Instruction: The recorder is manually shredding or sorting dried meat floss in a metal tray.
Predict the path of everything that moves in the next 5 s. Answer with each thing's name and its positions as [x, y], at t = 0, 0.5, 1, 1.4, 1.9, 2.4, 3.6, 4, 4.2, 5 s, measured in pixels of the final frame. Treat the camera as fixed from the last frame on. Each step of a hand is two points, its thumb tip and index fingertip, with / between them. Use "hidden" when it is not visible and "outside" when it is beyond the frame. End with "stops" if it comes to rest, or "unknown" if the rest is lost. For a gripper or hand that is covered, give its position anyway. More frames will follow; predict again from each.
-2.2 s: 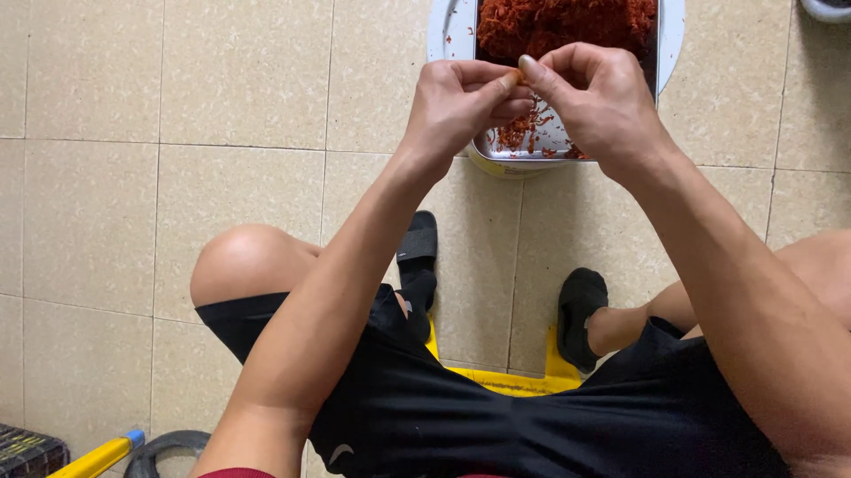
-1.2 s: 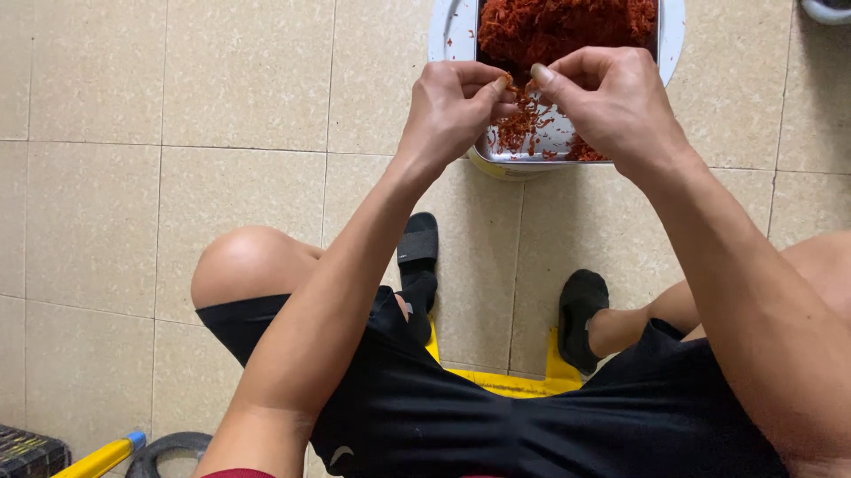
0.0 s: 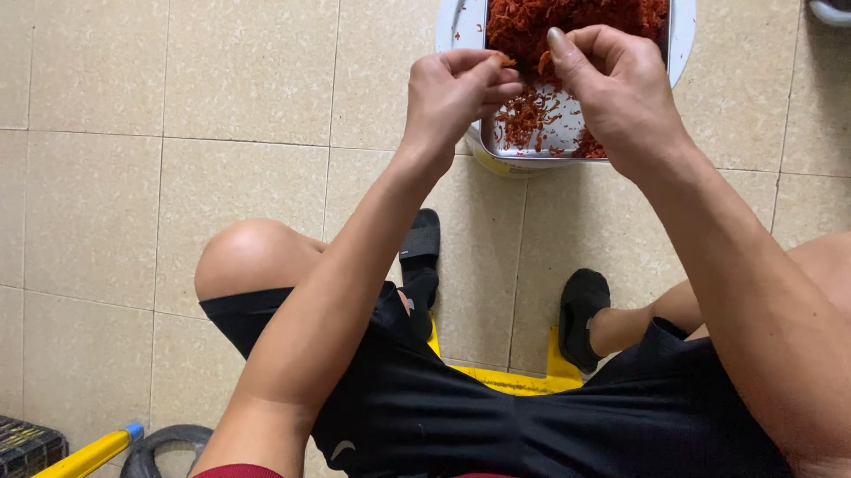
small piece of red dried meat: [543, 62] [550, 67] [536, 71] [527, 82] [538, 85] [531, 85] [535, 83] [541, 70] [536, 66] [533, 64]
left hand: [495, 59]/[504, 56] [535, 71]/[548, 68] [531, 75]/[543, 71] [514, 76]/[520, 76] [534, 90]/[535, 81] [515, 87]/[518, 83] [530, 87]/[540, 71] [533, 79]/[536, 58] [528, 64]/[537, 74] [521, 66]/[535, 64]
right hand: [556, 40]/[545, 59] [559, 42]/[550, 60] [541, 59]/[539, 69] [535, 73]/[539, 87] [539, 73]/[543, 78] [542, 69]/[543, 75] [543, 78]/[544, 77] [548, 57]/[549, 66] [549, 51]/[557, 57] [543, 56]/[541, 61]

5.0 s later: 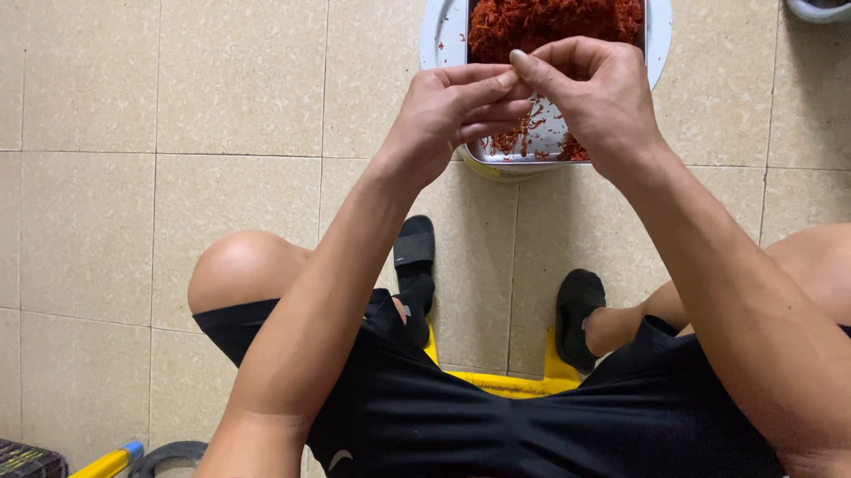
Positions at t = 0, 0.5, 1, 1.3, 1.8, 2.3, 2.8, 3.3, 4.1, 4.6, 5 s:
small piece of red dried meat: [515, 72] [523, 72] [512, 78] [511, 76] [497, 67] [514, 87] [512, 119] hidden hidden hidden hidden
left hand: [503, 74]/[517, 72] [510, 77]/[529, 75] [506, 82]/[522, 79] [506, 76]/[519, 70] [489, 67]/[500, 72] [507, 85]/[517, 87] [494, 116]/[493, 123] [490, 113]/[485, 119] [479, 106]/[484, 110] [479, 107]/[484, 108] [526, 110]/[524, 115]
right hand: [524, 64]/[523, 68] [529, 62]/[527, 72] [520, 72]/[522, 80] [519, 73]/[522, 82] [528, 86]/[530, 85] [518, 74]/[522, 84] [534, 124]/[528, 111] [513, 109]/[508, 97] [560, 102]/[551, 92] [513, 114]/[528, 109] [522, 84]/[525, 60]

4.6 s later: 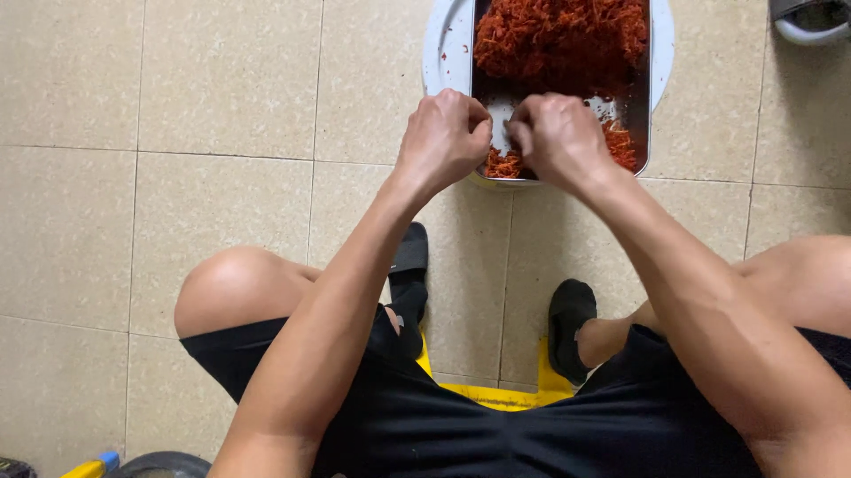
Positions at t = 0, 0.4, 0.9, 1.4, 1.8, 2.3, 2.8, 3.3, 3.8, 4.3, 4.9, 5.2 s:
small piece of red dried meat: hidden hidden [535, 103] [534, 103] [533, 100] [518, 94] [529, 99] [512, 78] [520, 88] [531, 96] [529, 111] [525, 104]
left hand: [483, 120]/[487, 121] [532, 126]/[528, 130] [524, 112]/[534, 114] [528, 110]/[536, 116] [526, 105]/[538, 103] [506, 90]/[514, 90] [516, 91]/[524, 96] [498, 74]/[505, 74] [500, 85]/[508, 85] [513, 97]/[520, 98] [529, 120]/[521, 124] [521, 103]/[529, 105]
right hand: [514, 127]/[529, 122] [528, 100]/[532, 75] [548, 88]/[538, 95] [539, 89]/[540, 104] [534, 86]/[538, 101] [545, 74]/[544, 90] [533, 86]/[536, 102] [546, 67]/[541, 88] [551, 70]/[550, 88] [537, 83]/[536, 97] [530, 97]/[536, 106] [524, 88]/[536, 90]

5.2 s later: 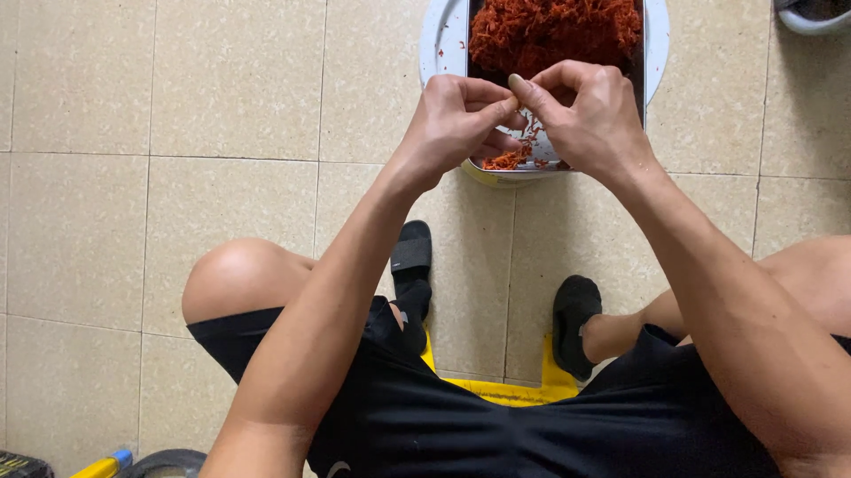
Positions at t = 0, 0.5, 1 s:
left hand: [512, 99]/[521, 101] [505, 111]/[506, 115] [500, 134]/[486, 143]
right hand: [514, 84]/[527, 87] [534, 94]/[542, 101] [623, 75]/[626, 69]

